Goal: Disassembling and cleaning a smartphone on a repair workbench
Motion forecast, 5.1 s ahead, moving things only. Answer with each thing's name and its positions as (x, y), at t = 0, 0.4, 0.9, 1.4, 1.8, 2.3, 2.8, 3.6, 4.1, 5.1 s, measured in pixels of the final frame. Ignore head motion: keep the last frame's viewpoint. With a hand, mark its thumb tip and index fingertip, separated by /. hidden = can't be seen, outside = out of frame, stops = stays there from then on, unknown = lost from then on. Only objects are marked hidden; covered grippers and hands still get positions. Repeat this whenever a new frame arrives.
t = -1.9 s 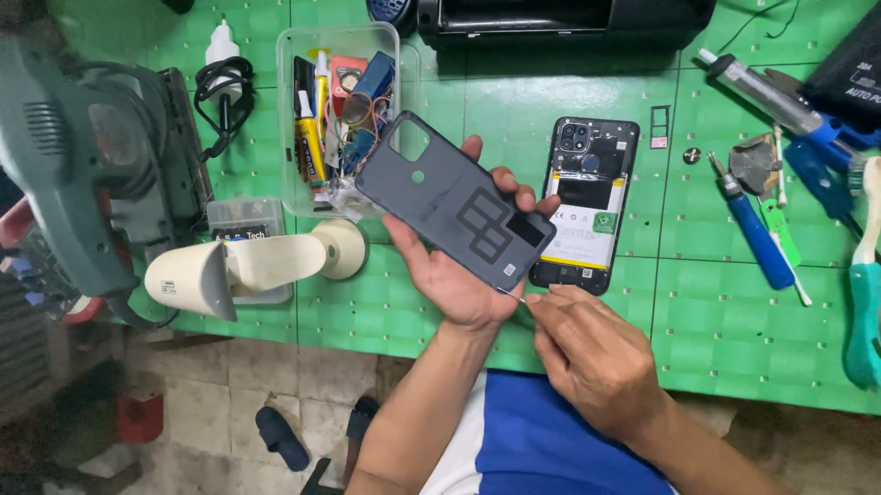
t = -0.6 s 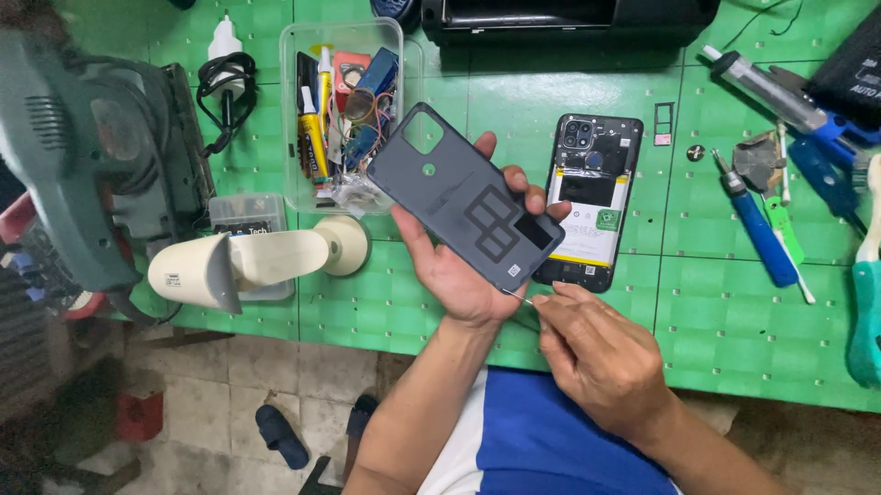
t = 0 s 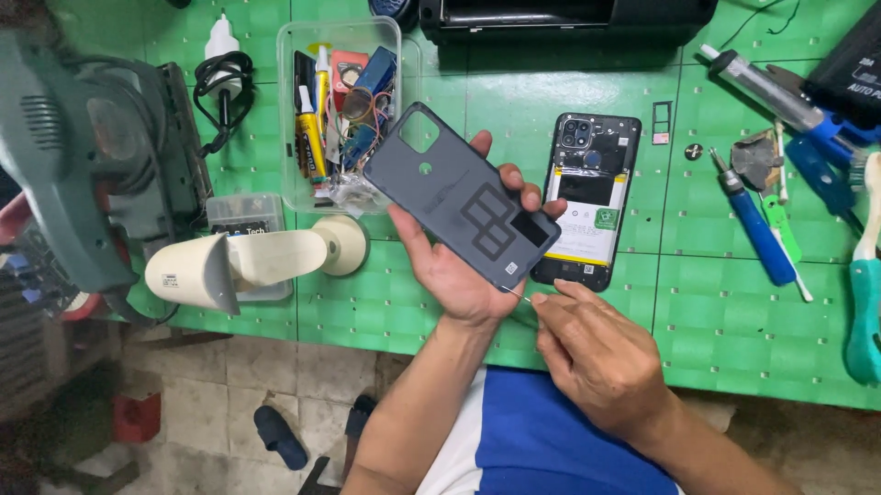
thin metal tweezers: (527, 298) (527, 297) (527, 297) (528, 297) (550, 303) (539, 297) stops
right hand: (542, 319)/(539, 302) (542, 320)/(536, 301) (545, 321)/(533, 298) (542, 319)/(534, 300) (544, 303)/(535, 297) (549, 298)/(538, 304) (545, 298)/(532, 314) (544, 306)/(536, 288) (538, 306)/(531, 290) (545, 296)/(533, 301)

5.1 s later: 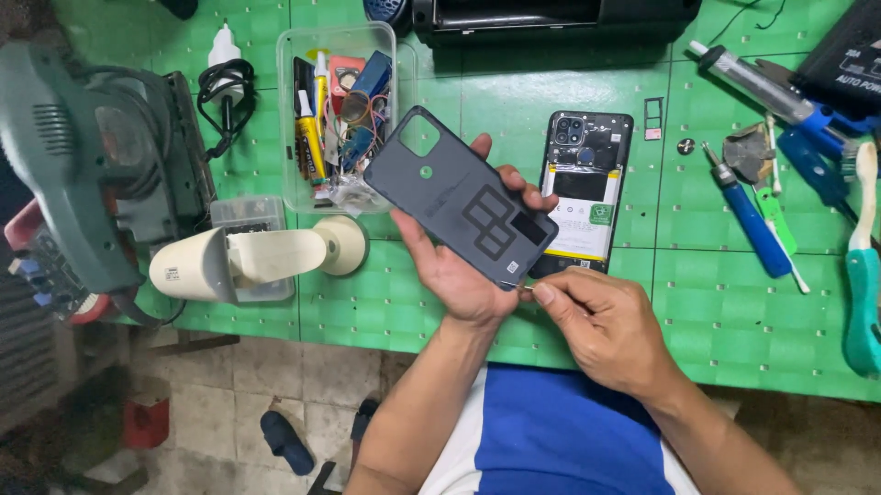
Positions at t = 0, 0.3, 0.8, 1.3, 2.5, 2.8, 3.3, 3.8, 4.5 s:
thin metal tweezers: (530, 290) (538, 290) (530, 290) (533, 289) (530, 290) (536, 294) (542, 295) stops

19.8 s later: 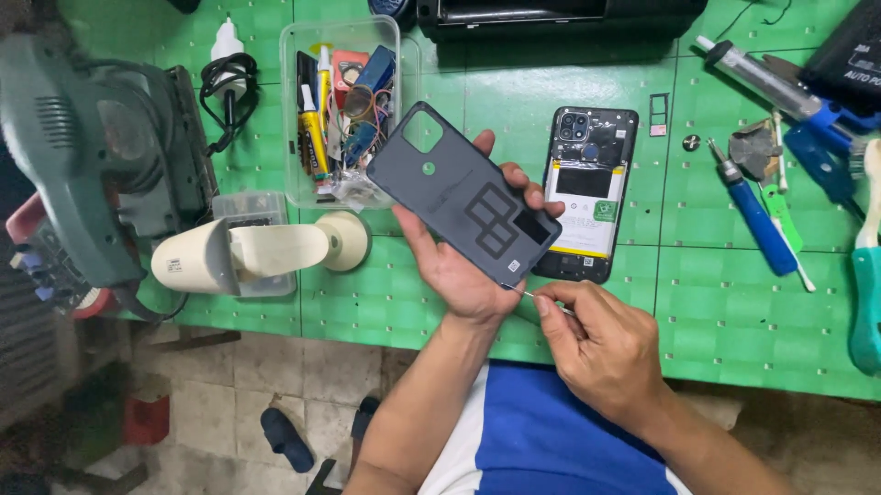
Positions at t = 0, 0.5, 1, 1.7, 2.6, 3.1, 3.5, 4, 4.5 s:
right hand: (543, 301)/(543, 298) (540, 294)/(541, 290) (547, 288)/(545, 282) (539, 288)/(534, 283) (537, 297)/(534, 294) (540, 298)/(540, 294) (542, 293)/(538, 285) (534, 296)/(530, 289) (538, 306)/(541, 297)

